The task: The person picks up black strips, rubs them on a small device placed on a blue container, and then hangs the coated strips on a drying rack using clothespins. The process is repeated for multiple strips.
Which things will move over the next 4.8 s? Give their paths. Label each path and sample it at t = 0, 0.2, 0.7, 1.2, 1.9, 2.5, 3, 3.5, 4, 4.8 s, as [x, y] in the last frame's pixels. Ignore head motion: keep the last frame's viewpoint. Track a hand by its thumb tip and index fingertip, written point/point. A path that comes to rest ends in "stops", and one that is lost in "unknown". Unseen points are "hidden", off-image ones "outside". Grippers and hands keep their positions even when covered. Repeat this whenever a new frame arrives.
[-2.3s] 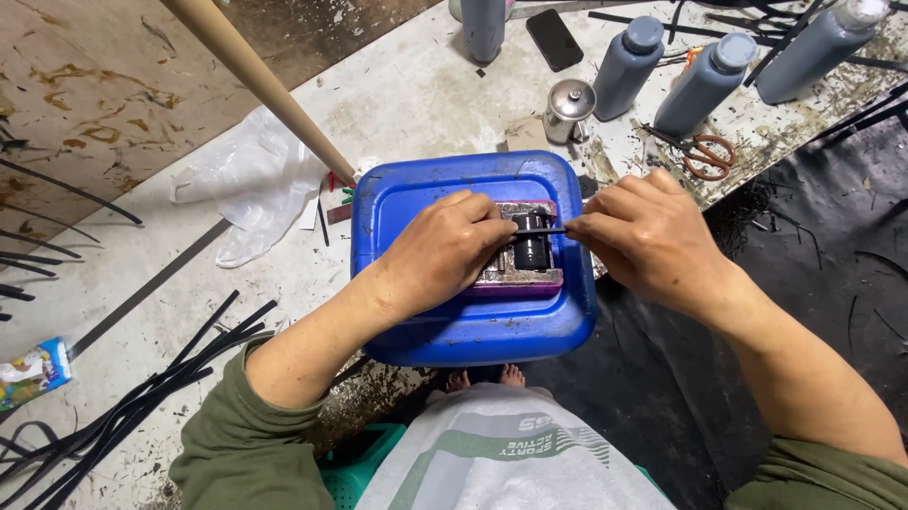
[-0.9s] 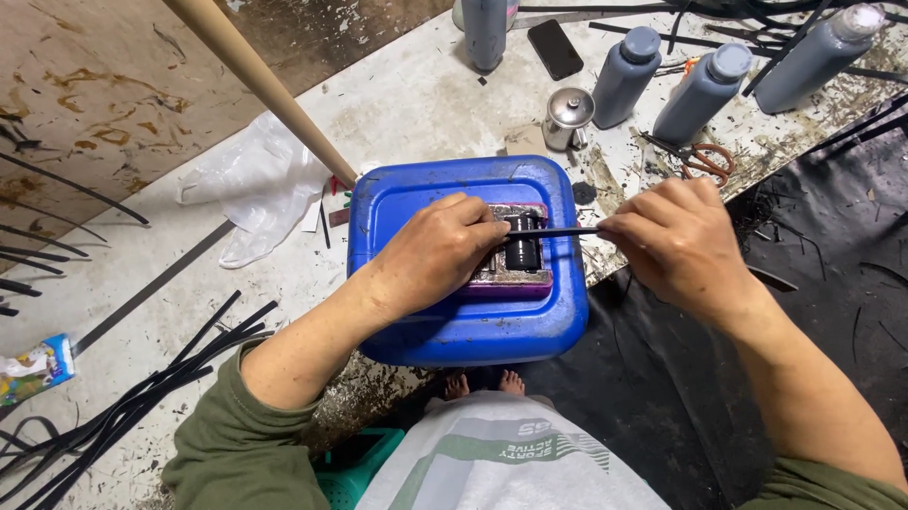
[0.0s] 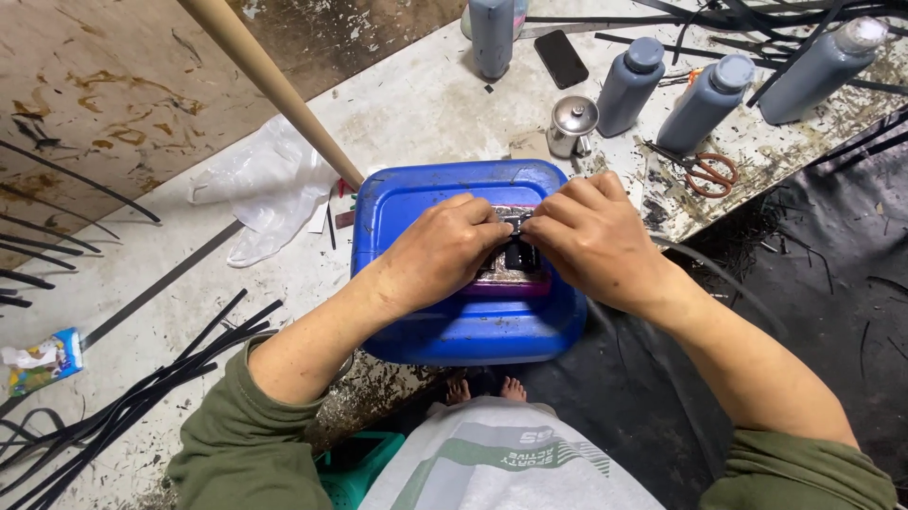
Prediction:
black strip: [518, 232] [523, 237] [559, 238] [570, 235] [518, 235] [561, 234] [562, 251] [516, 228] [525, 232] [569, 246]
right hand: [525, 228]/[533, 231] [539, 228]/[546, 228] [630, 239]/[639, 237] [661, 258]/[668, 248] [525, 229]/[537, 233] [636, 236]/[639, 237] [639, 257]/[648, 253] [523, 225]/[527, 219] [543, 228]/[552, 235] [643, 262]/[646, 262]

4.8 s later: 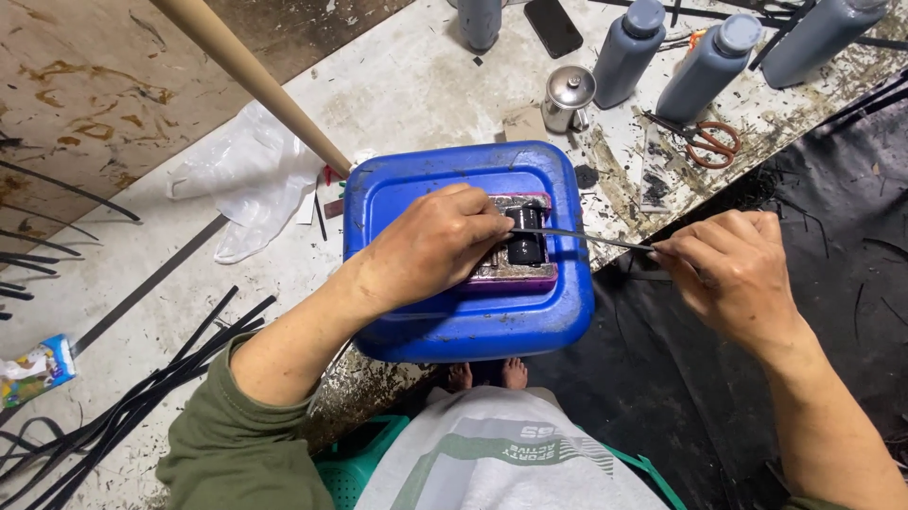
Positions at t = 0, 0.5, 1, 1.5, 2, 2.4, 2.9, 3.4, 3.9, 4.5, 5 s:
black strip: [579, 235] [523, 232] [544, 232] [576, 234] [524, 237] [543, 235] [572, 233] [614, 225] [636, 220] [646, 204] [650, 202]
left hand: [506, 235]/[510, 229] [509, 233]/[508, 237] [490, 237]/[498, 236] [499, 239]/[502, 236] [504, 239]/[503, 244] [496, 239]/[499, 240] [507, 234]/[495, 251] [520, 228]/[522, 235] [527, 219]/[534, 227] [560, 221]/[552, 228] [567, 226]/[564, 226]
right hand: [656, 248]/[660, 248] [533, 228]/[540, 228] [591, 228]/[595, 232] [646, 238]/[655, 243] [536, 230]/[542, 234] [580, 229]/[584, 231] [627, 226]/[627, 230] [663, 217]/[670, 227] [696, 205]/[708, 226] [722, 180]/[749, 218] [730, 172]/[761, 229]

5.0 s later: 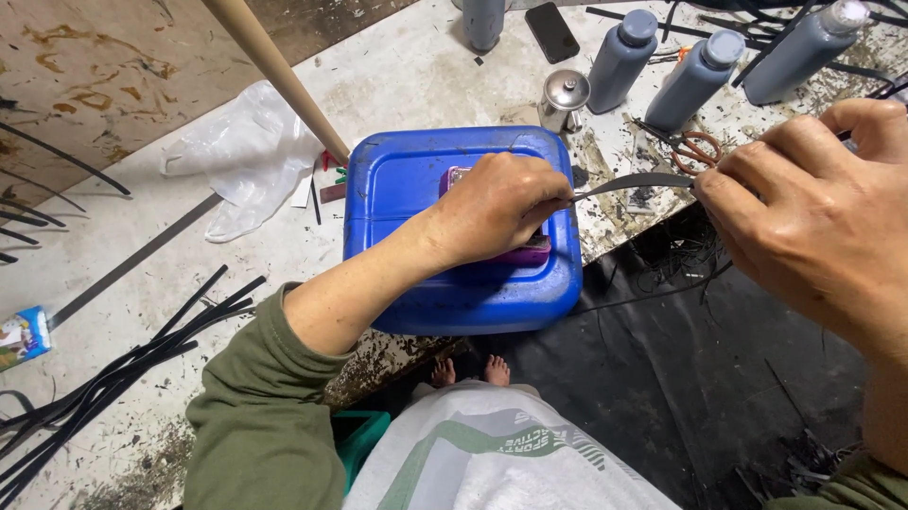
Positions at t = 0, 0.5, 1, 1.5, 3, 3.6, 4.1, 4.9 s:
black strip: [641, 180] [641, 183] [719, 196] [568, 337] outside outside outside outside
left hand: [563, 204]/[561, 204] [567, 206]/[563, 209] [572, 190]/[585, 209] [467, 369]/[482, 353] outside outside outside outside
right hand: [715, 149]/[740, 203] [721, 157]/[739, 207] [808, 253]/[810, 216] [646, 346]/[672, 350] outside outside outside outside

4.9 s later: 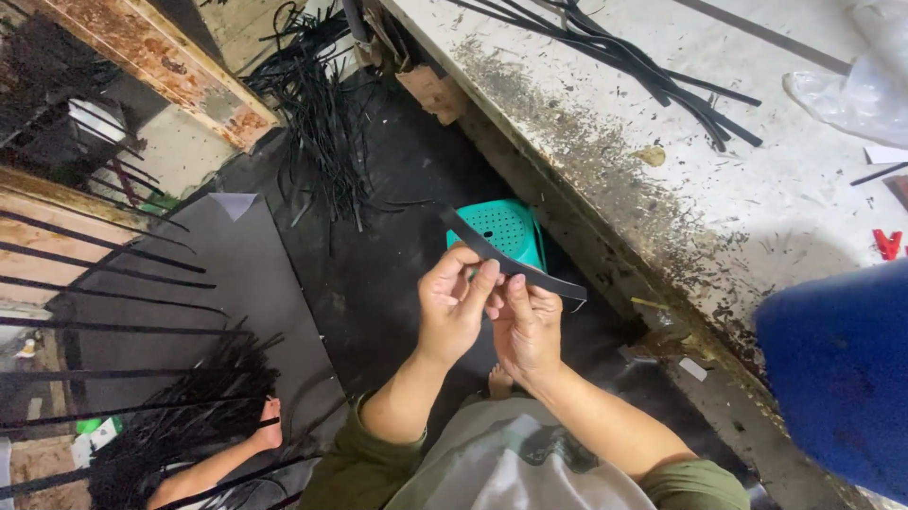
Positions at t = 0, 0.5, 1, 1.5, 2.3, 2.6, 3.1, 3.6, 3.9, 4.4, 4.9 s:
black strip: [504, 265] [528, 252] [617, 272] [795, 352] outside outside outside outside outside outside outside
left hand: [492, 263]/[494, 267] [529, 260]/[535, 268] [608, 279]/[607, 284] [796, 370]/[785, 376] outside outside outside outside outside outside outside
right hand: [514, 276]/[502, 275] [523, 306]/[513, 307] [692, 381]/[683, 374] outside outside outside outside outside outside outside outside

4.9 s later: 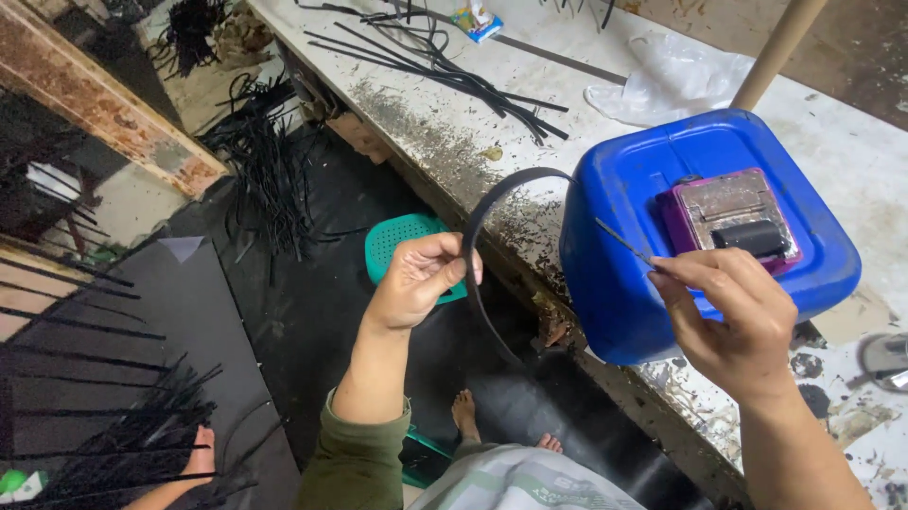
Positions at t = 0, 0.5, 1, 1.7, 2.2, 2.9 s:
black strip: [468, 262] [432, 243] [427, 239] [370, 255] [346, 243] [373, 237]
thin metal rod: [624, 242] hidden hidden [731, 411] stops
left hand: [470, 261]/[476, 270] [443, 251]/[442, 253] [437, 242]/[428, 247] [366, 242]/[378, 249] [342, 238]/[350, 239] [361, 219]/[375, 221]
right hand: [655, 272]/[659, 266] [811, 385]/[815, 390] [745, 430]/[751, 429] [531, 390]/[530, 387] [503, 387]/[503, 382] [772, 438]/[787, 445]

